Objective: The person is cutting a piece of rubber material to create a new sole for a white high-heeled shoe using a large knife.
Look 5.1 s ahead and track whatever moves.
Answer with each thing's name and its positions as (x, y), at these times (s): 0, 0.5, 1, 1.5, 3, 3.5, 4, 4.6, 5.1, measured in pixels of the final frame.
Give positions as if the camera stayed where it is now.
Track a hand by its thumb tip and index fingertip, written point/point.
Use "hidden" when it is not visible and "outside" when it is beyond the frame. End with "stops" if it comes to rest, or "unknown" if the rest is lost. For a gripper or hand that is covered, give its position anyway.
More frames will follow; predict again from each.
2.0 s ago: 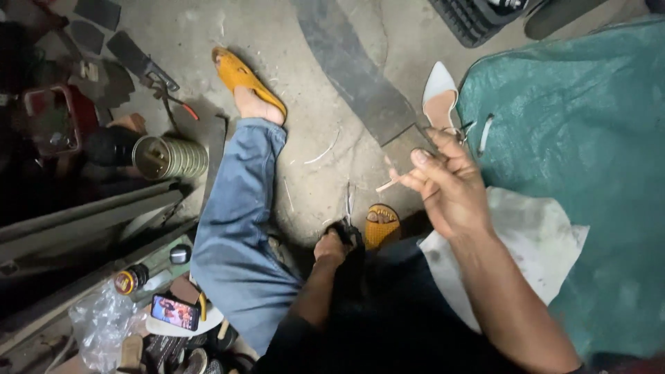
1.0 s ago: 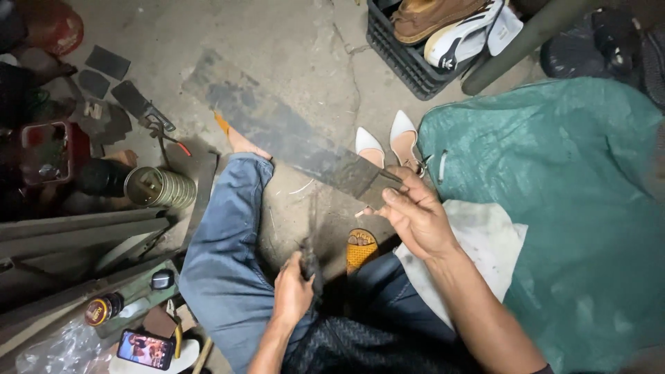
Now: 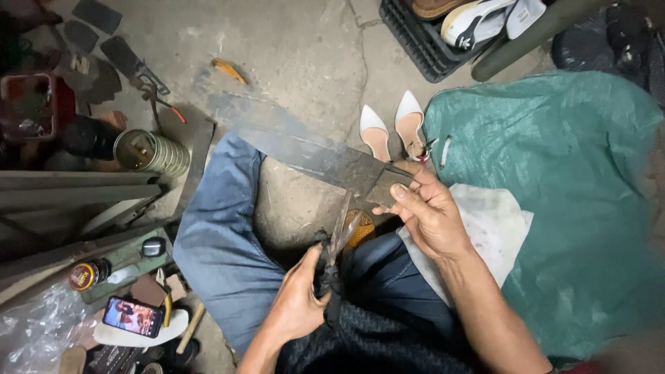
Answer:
long dark rubber strip: (291, 140) (274, 174) (283, 177) (290, 179) (307, 192) (303, 188) (306, 196) (305, 203) (302, 204)
black-handled scissors: (332, 255) (346, 239) (348, 235) (349, 240) (356, 243) (353, 244) (358, 249) (355, 253) (357, 257)
rubber square with chalk outline: (389, 187) (389, 196) (396, 193) (394, 200) (398, 212) (394, 214) (394, 220) (393, 226) (392, 230)
left hand: (330, 289)/(330, 243) (343, 277)/(338, 229) (346, 269)/(338, 224) (345, 273)/(341, 240) (349, 273)/(347, 233) (343, 274)/(344, 240) (352, 276)/(356, 244) (339, 272)/(343, 261) (358, 271)/(354, 262)
right hand: (395, 191)/(390, 167) (389, 201)/(381, 176) (394, 197)/(382, 206) (393, 205)/(384, 191) (395, 217)/(392, 198) (392, 219)/(390, 201) (394, 226)/(389, 206) (394, 233)/(391, 213) (391, 234)/(385, 216)

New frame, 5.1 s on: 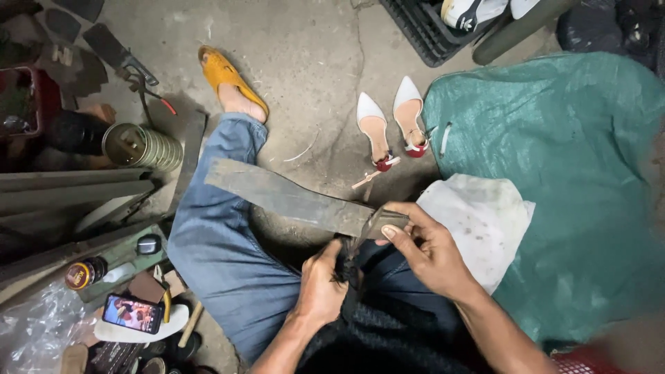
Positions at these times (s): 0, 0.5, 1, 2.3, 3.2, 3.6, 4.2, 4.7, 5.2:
long dark rubber strip: (294, 201) (310, 183) (306, 191) (294, 208) (294, 202) (300, 204) (296, 203) (309, 211) (292, 209)
rubber square with chalk outline: (388, 225) (398, 216) (395, 221) (394, 228) (393, 229) (397, 225) (398, 226) (387, 235) (392, 229)
left hand: (354, 267)/(350, 257) (352, 274)/(348, 231) (349, 277)/(346, 235) (356, 266)/(345, 260) (356, 261)/(345, 258) (352, 281)/(352, 248) (348, 275)/(345, 251) (359, 272)/(351, 246) (358, 261)/(347, 259)
right hand: (387, 230)/(381, 211) (396, 221)/(397, 200) (394, 228)/(390, 206) (393, 235)/(390, 213) (392, 236)/(391, 214) (396, 229)/(392, 215) (396, 232)/(397, 212) (395, 239)/(389, 219) (392, 236)/(392, 217)

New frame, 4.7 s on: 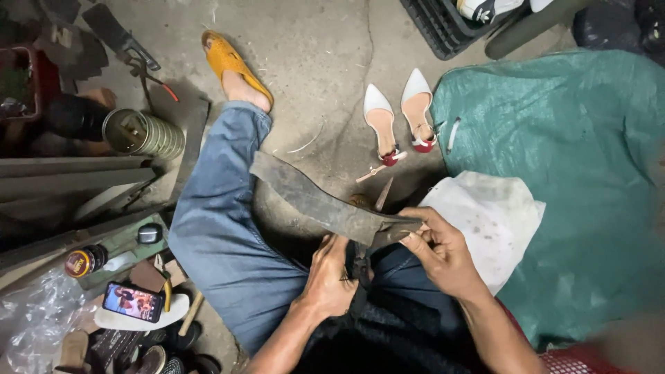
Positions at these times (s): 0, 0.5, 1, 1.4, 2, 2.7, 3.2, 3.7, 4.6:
long dark rubber strip: (317, 205) (299, 203) (302, 198) (310, 198) (310, 202) (312, 212) (299, 211) (306, 205) (305, 217)
left hand: (366, 268)/(358, 241) (365, 257)/(354, 255) (357, 278)/(354, 245) (355, 274)/(357, 236) (345, 276)/(346, 256) (367, 268)/(361, 250) (366, 262)/(351, 266) (358, 276)/(358, 251) (367, 268)/(356, 264)

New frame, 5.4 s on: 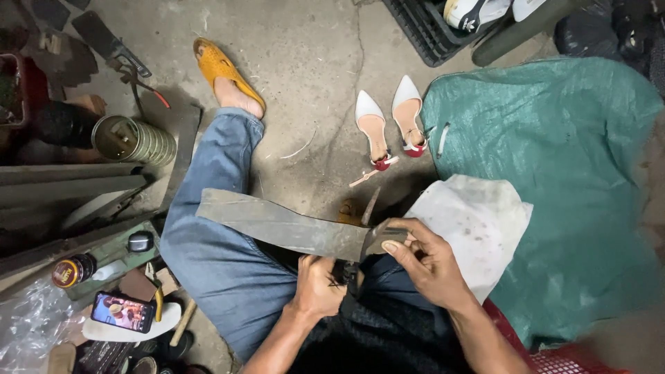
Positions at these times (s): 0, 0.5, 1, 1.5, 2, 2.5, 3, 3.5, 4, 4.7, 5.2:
long dark rubber strip: (285, 229) (310, 230) (300, 228) (305, 226) (296, 229) (315, 230) (301, 225) (308, 232) (287, 233) (301, 234) (288, 237)
black-handled scissors: (352, 267) (350, 266) (355, 261) (351, 254) (350, 256) (348, 256) (352, 250) (348, 256) (345, 258) (346, 265) (344, 265)
rubber square with chalk outline: (386, 241) (381, 238) (385, 235) (375, 230) (375, 230) (373, 224) (376, 221) (373, 225) (375, 221) (372, 232) (372, 227)
left hand: (358, 268)/(333, 286) (347, 283)/(347, 256) (357, 268)/(343, 279) (355, 270)/(360, 262) (354, 266)/(351, 271) (345, 278)/(349, 248) (334, 270)/(339, 261) (339, 268)/(344, 256) (332, 265)/(321, 269) (346, 269)/(336, 264) (331, 267)/(327, 271)
right hand: (388, 245)/(381, 228) (389, 244)/(378, 225) (388, 240)/(383, 222) (379, 235)/(371, 219) (378, 234)/(370, 217) (377, 228)/(368, 213) (378, 224)/(372, 209) (377, 227)/(365, 216) (378, 224)/(371, 210) (379, 235)/(365, 220) (376, 229)/(365, 219)

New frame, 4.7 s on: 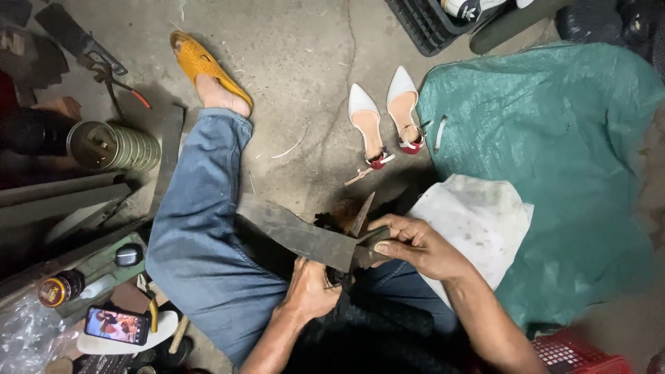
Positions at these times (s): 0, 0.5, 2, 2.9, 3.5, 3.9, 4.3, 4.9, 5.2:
long dark rubber strip: (297, 235) (284, 239) (272, 233) (269, 196) (269, 196) (269, 196) (269, 196) (276, 186) (268, 142)
black-handled scissors: (345, 273) (343, 273) (342, 268) (320, 237) (331, 200) (326, 196) (320, 195) stops
rubber square with chalk outline: (372, 246) (372, 241) (371, 239) (376, 234) (428, 155) (425, 155) (423, 155) (418, 154) (417, 157)
left hand: (344, 277)/(334, 272) (329, 276)/(325, 280) (324, 282)/(319, 285) (319, 259)/(311, 239) (339, 220)/(323, 215) (325, 214)/(325, 217) (290, 196)/(288, 199) (297, 204)/(294, 208) (276, 173)/(277, 178)
right hand: (379, 250)/(364, 233) (376, 243)/(364, 231) (375, 239)/(364, 226) (376, 232)/(365, 222) (433, 158)/(433, 141) (428, 158)/(427, 141) (426, 156)/(424, 143) stops

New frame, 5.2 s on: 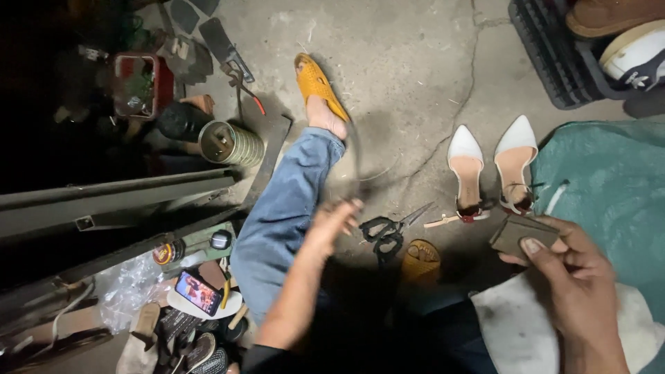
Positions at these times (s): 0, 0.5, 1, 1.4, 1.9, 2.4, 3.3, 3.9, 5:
long dark rubber strip: (357, 166) (278, 142) stops
rubber square with chalk outline: (524, 238) (526, 225) (519, 226) (456, 251) outside outside (396, 261) (352, 199) (515, 221)
plain rubber square: hidden hidden hidden (512, 256) outside outside (463, 299) (413, 197) (446, 206)
left hand: (359, 204)/(359, 207) (327, 204)/(329, 199) (385, 251)/(376, 226) (446, 271)/(441, 251) outside outside (370, 271)/(387, 263) (341, 212)/(343, 208) (372, 249)/(371, 237)
right hand: (529, 244)/(530, 222) (530, 229)/(535, 210) (524, 229)/(532, 213) (522, 262)/(528, 222) outside outside (496, 305)/(478, 293) (412, 206)/(411, 210) (516, 218)/(518, 208)

